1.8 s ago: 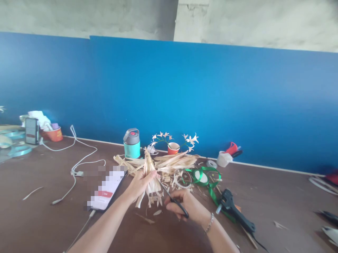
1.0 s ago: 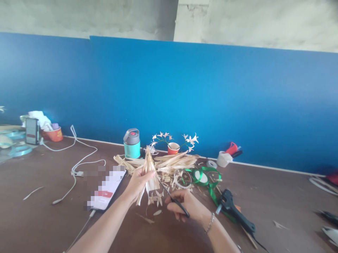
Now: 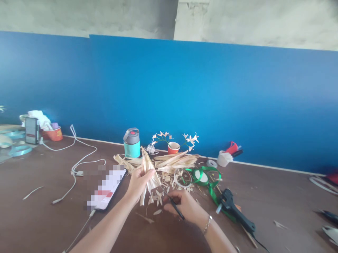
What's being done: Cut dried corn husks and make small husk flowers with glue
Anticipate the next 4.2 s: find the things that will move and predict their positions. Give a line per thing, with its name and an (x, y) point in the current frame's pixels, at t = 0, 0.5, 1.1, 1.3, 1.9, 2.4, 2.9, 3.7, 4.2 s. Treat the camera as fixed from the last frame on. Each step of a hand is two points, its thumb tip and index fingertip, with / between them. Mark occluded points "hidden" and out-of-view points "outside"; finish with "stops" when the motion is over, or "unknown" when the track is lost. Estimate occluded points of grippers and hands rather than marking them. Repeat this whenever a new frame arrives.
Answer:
left hand: (154, 170)/(152, 176) (155, 170)/(154, 175) (156, 173)/(155, 171) stops

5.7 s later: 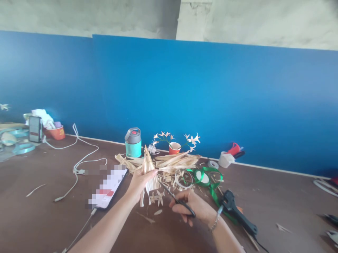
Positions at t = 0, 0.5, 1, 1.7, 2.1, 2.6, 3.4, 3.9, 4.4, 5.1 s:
black-handled scissors: (176, 200) (176, 201) (176, 201) (177, 202) (181, 185) (178, 187) (171, 197) stops
dried corn husk piece: (150, 171) (150, 172) (150, 173) (152, 174) (152, 177) (156, 181) (151, 178) stops
left hand: (158, 171)/(157, 171) (160, 172)/(160, 171) (160, 173)/(159, 173) (160, 173)/(160, 173) (160, 174)/(158, 174) (164, 178)/(162, 179) (155, 170)/(155, 176) stops
right hand: (173, 210)/(172, 210) (172, 211)/(171, 210) (172, 210)/(171, 210) (174, 210)/(173, 211) (173, 193)/(174, 187) (168, 192)/(173, 183) (163, 201)/(163, 198) (163, 202)/(163, 203) stops

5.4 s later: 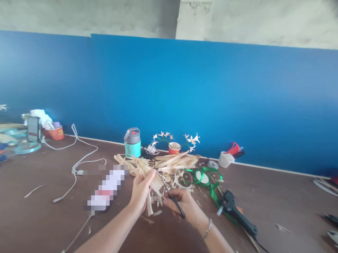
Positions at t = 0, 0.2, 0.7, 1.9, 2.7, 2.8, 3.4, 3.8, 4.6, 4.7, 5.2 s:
black-handled scissors: (171, 196) (171, 196) (170, 196) (171, 200) (172, 202) (172, 201) (172, 204) (172, 204) (174, 202) stops
right hand: (162, 200)/(164, 202) (162, 200)/(164, 202) (162, 201)/(164, 203) (164, 206)/(166, 207) (167, 209)/(167, 209) (167, 210)/(167, 209) (166, 213)/(166, 211) (167, 212)/(167, 211) (167, 209)/(167, 208) stops

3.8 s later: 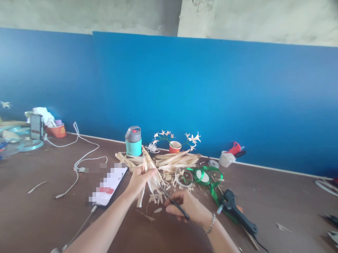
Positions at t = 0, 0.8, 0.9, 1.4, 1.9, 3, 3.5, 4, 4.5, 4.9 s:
black-handled scissors: (172, 202) (174, 200) (174, 200) (174, 199) (174, 199) (174, 200) (174, 199) (179, 196) (192, 180) (189, 181)
left hand: (156, 170)/(154, 174) (155, 168)/(155, 172) (155, 168)/(155, 171) (156, 168)/(156, 171) (155, 169)/(155, 171) (160, 173)/(160, 176) (161, 174)/(161, 178) (156, 170)/(155, 169) (154, 169)/(153, 167) (155, 171)/(152, 166)
right hand: (167, 210)/(167, 209) (168, 206)/(167, 206) (168, 206)/(167, 205) (167, 205)/(167, 204) (165, 205)/(166, 204) (167, 199)/(164, 197) (167, 196)/(167, 199) (168, 197)/(170, 193) (182, 179)/(183, 176) (179, 180)/(181, 177)

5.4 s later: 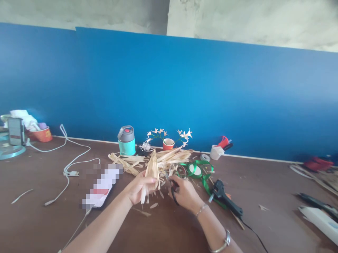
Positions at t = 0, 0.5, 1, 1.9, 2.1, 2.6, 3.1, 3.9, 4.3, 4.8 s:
black-handled scissors: (173, 189) (182, 177) (188, 173) (167, 189) stops
dried corn husk piece: (152, 171) (146, 166) (145, 169) (147, 169) (150, 170) (154, 171) (154, 172) (148, 171) stops
left hand: (157, 180)/(157, 173) (153, 171)/(152, 168) (154, 170)/(153, 168) (154, 170)/(153, 166) (157, 174)/(156, 165) (159, 178)/(159, 166) (159, 177)/(159, 166) (153, 168)/(154, 169) stops
right hand: (173, 189)/(168, 183) (175, 175)/(176, 173) (179, 172)/(179, 172) (162, 196)/(162, 198) (162, 195)/(162, 197) (161, 195)/(162, 195) (161, 193)/(162, 195) (160, 195)/(163, 195) (160, 193)/(162, 194) (160, 192)/(163, 193)

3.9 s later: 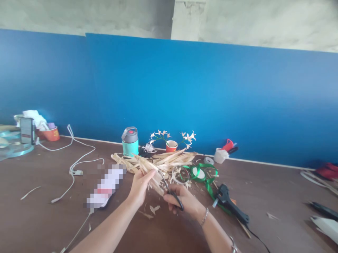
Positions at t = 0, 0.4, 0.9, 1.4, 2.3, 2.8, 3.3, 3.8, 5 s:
right hand: (163, 198)/(165, 198) (163, 195)/(164, 197) (162, 194)/(165, 196) (162, 194)/(168, 199) (163, 197)/(169, 201) (164, 197)/(166, 200) (166, 199)/(165, 201) (167, 202)/(167, 203) (168, 204)/(166, 203)

